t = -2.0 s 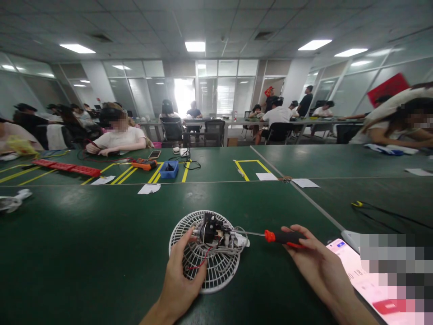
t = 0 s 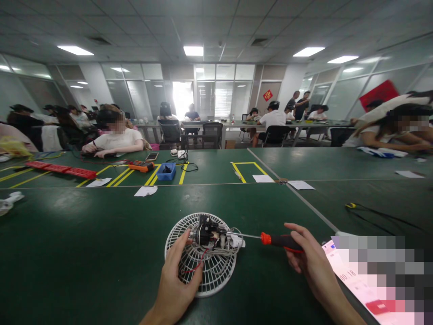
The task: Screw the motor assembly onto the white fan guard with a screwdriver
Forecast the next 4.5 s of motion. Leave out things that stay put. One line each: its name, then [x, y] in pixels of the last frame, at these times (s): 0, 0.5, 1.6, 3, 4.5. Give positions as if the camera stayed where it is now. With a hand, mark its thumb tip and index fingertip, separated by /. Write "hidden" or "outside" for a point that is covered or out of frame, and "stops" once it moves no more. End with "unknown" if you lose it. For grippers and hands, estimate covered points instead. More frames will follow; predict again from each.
right hand: [290, 227]/[284, 225] [291, 232]/[287, 230] [291, 234]/[288, 227] [293, 232]/[293, 237] [293, 225]/[283, 231]

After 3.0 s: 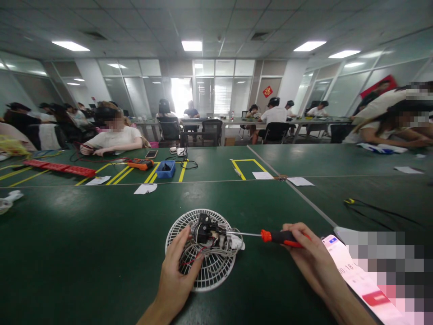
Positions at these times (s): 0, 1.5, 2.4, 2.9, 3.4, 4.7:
left hand: [197, 253]/[189, 228] [192, 258]/[188, 236] stops
right hand: [293, 228]/[292, 233] [292, 221]/[283, 227] [289, 221]/[281, 228] [296, 233]/[288, 226] [298, 241]/[289, 223] [290, 223]/[283, 227]

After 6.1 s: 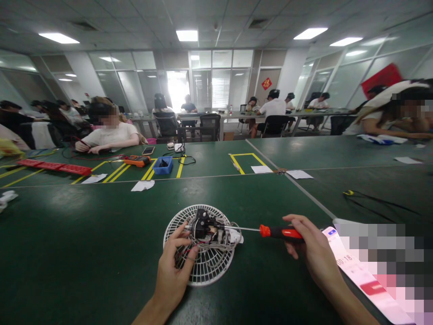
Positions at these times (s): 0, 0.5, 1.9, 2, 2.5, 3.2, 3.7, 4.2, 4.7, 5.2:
left hand: [193, 247]/[190, 245] [192, 246]/[191, 248] [192, 246]/[191, 251] [192, 246]/[191, 250] [192, 246]/[191, 250] [192, 246]/[191, 251] [192, 247]/[191, 248] [187, 254]/[185, 247] [184, 252]/[184, 253] [182, 252]/[185, 253]
right hand: [291, 217]/[283, 220] [288, 223]/[285, 218] [293, 222]/[286, 216] [295, 225]/[288, 216] [300, 237]/[292, 215] [292, 218]/[285, 217] [290, 218]/[286, 218] [291, 215]/[281, 219] [291, 218]/[285, 217] [293, 222]/[290, 216]

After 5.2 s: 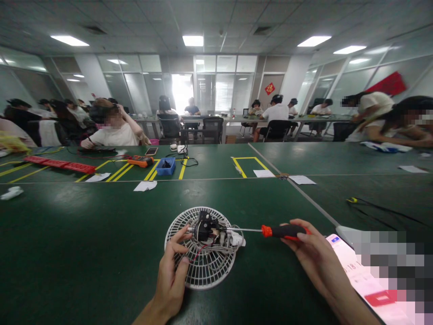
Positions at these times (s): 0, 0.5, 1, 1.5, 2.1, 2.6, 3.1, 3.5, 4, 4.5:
right hand: [296, 228]/[293, 222] [294, 220]/[285, 224] [293, 230]/[289, 220] [293, 220]/[287, 223] [294, 234]/[290, 222] [295, 226]/[286, 224] [291, 228]/[285, 222] [296, 236]/[289, 221] [294, 225]/[286, 220] [297, 237]/[292, 217]

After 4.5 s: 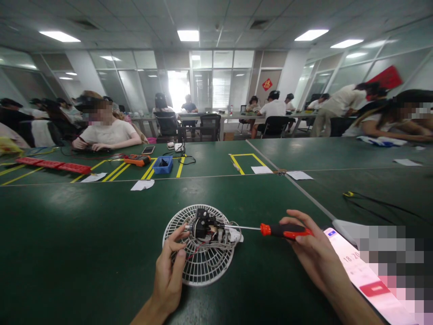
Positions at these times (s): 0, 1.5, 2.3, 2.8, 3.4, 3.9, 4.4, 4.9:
right hand: [294, 232]/[289, 213] [292, 220]/[289, 214] [296, 236]/[290, 215] [291, 231]/[287, 217] [284, 220]/[283, 216] [284, 229]/[286, 215] [283, 227]/[284, 215] [284, 218]/[282, 217]

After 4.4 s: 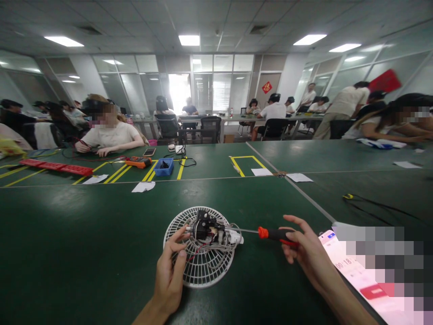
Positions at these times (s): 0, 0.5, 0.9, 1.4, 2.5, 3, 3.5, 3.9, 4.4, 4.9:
red and black screwdriver: [265, 233] [265, 231] [266, 232] [272, 233] [290, 264] [280, 272] [267, 245] [263, 244] stops
right hand: [283, 229]/[284, 217] [283, 220]/[282, 219] [285, 220]/[282, 220] [295, 217]/[290, 216] [279, 221]/[269, 231] [257, 233]/[257, 231] [258, 242]/[256, 228] [256, 246]/[252, 230] [257, 244]/[251, 231] [257, 244]/[249, 234]

